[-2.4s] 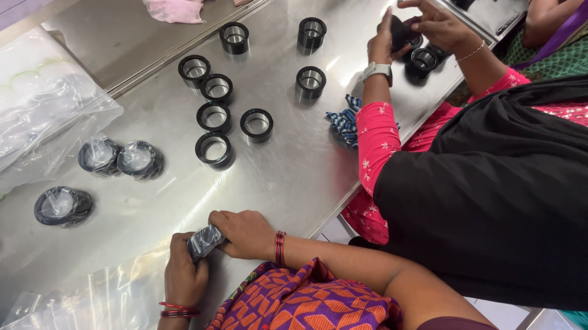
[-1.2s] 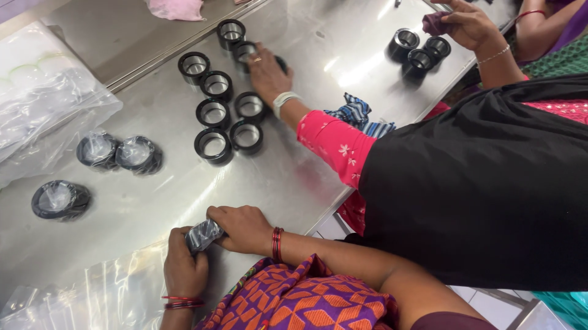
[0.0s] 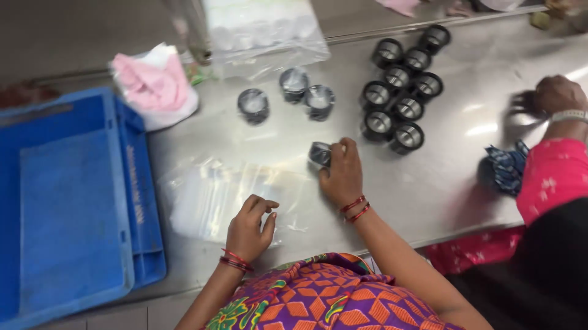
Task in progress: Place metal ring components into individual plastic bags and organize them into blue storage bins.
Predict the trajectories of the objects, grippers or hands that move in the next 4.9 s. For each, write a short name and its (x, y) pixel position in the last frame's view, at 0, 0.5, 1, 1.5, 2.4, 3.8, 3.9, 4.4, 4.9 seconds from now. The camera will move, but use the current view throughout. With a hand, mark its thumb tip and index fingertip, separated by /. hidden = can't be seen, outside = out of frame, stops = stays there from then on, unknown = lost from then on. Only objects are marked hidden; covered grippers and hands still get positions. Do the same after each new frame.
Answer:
black metal ring: (321, 155) (267, 146) stops
bagged black metal ring: (319, 101) (320, 96) (271, 95) stops
black metal ring: (378, 125) (378, 125) (374, 126) (345, 184) (318, 191) (317, 126) stops
black metal ring: (407, 138) (407, 138) (407, 138) (407, 138) (407, 138) (339, 196) (318, 194) stops
small clear plastic bag: hidden (299, 199) (289, 192) (300, 189) (323, 203) hidden hidden hidden hidden
small clear plastic bag: hidden hidden hidden hidden hidden (311, 193) (314, 196) (321, 206) (321, 196)
left hand: (274, 215)/(276, 206) (286, 229)/(290, 221) (301, 217)/(302, 212) (303, 198)/(302, 193) (312, 206)/(305, 184) (308, 190)/(309, 185) (309, 186)/(311, 182) (308, 202)/(306, 187) (313, 204)/(309, 179)
right hand: (327, 167)/(334, 148) (303, 133)/(339, 71) (352, 133)/(390, 109) (342, 199)/(345, 165) (320, 192)/(328, 183) (348, 196)/(358, 173) (345, 190)/(349, 179) (314, 194)/(323, 183) (323, 199)/(330, 187)

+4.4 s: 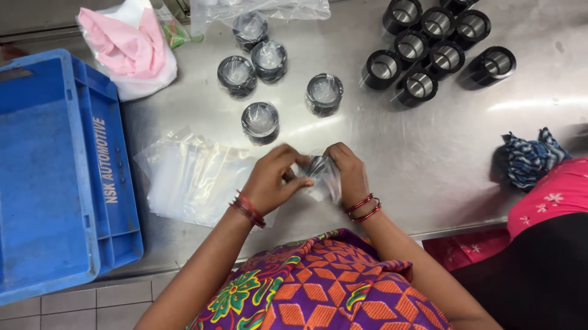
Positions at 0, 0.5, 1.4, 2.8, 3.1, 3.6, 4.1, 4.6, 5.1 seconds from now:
black metal ring: (319, 171) (318, 170) (301, 60) stops
black metal ring: (382, 69) (382, 69) (357, 147) (359, 146) (338, 45) stops
black metal ring: (418, 88) (418, 88) (418, 88) (418, 88) (421, 82) (335, 164) (321, 161) (330, 158) (365, 83)
small clear plastic bag: hidden hidden (309, 172) (351, 150) hidden hidden hidden hidden hidden
small clear plastic bag: hidden hidden hidden hidden (288, 171) (317, 157) (323, 173) (326, 160) hidden
left hand: (307, 178)/(306, 161) (313, 179)/(309, 152) (308, 171)/(307, 168) (304, 192)/(306, 171) (292, 177)/(289, 174) (310, 160)/(311, 154) (307, 168)/(307, 158) (319, 166)/(317, 149) (271, 191)/(270, 188)
right hand: (315, 169)/(325, 157) (324, 174)/(332, 162) (355, 171)/(357, 133) (357, 157)/(360, 145) (389, 96)/(442, 69) (338, 165)/(350, 143) (308, 168)/(317, 156) (326, 173)/(333, 156) (364, 93)/(382, 77)

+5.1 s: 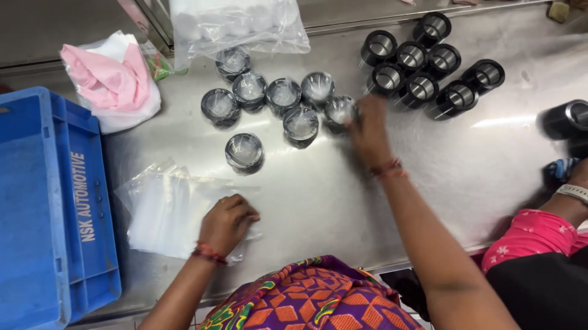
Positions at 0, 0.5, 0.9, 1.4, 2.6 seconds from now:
black metal ring: (341, 113) (332, 104) stops
black metal ring: (386, 80) (369, 126) (295, 192) (296, 192) (336, 139)
black metal ring: (420, 90) (420, 90) (420, 90) (420, 90) (404, 97)
small clear plastic bag: (246, 220) (284, 186) (291, 191) (295, 203) hidden
left hand: (258, 219)/(258, 217) (291, 196)/(290, 192) (284, 190)/(283, 187) (285, 201)/(285, 182) (295, 204)/(293, 201)
right hand: (344, 119)/(360, 104) (357, 148)/(371, 111) (319, 187)/(322, 168) (293, 194)/(302, 181) (388, 117)/(419, 91)

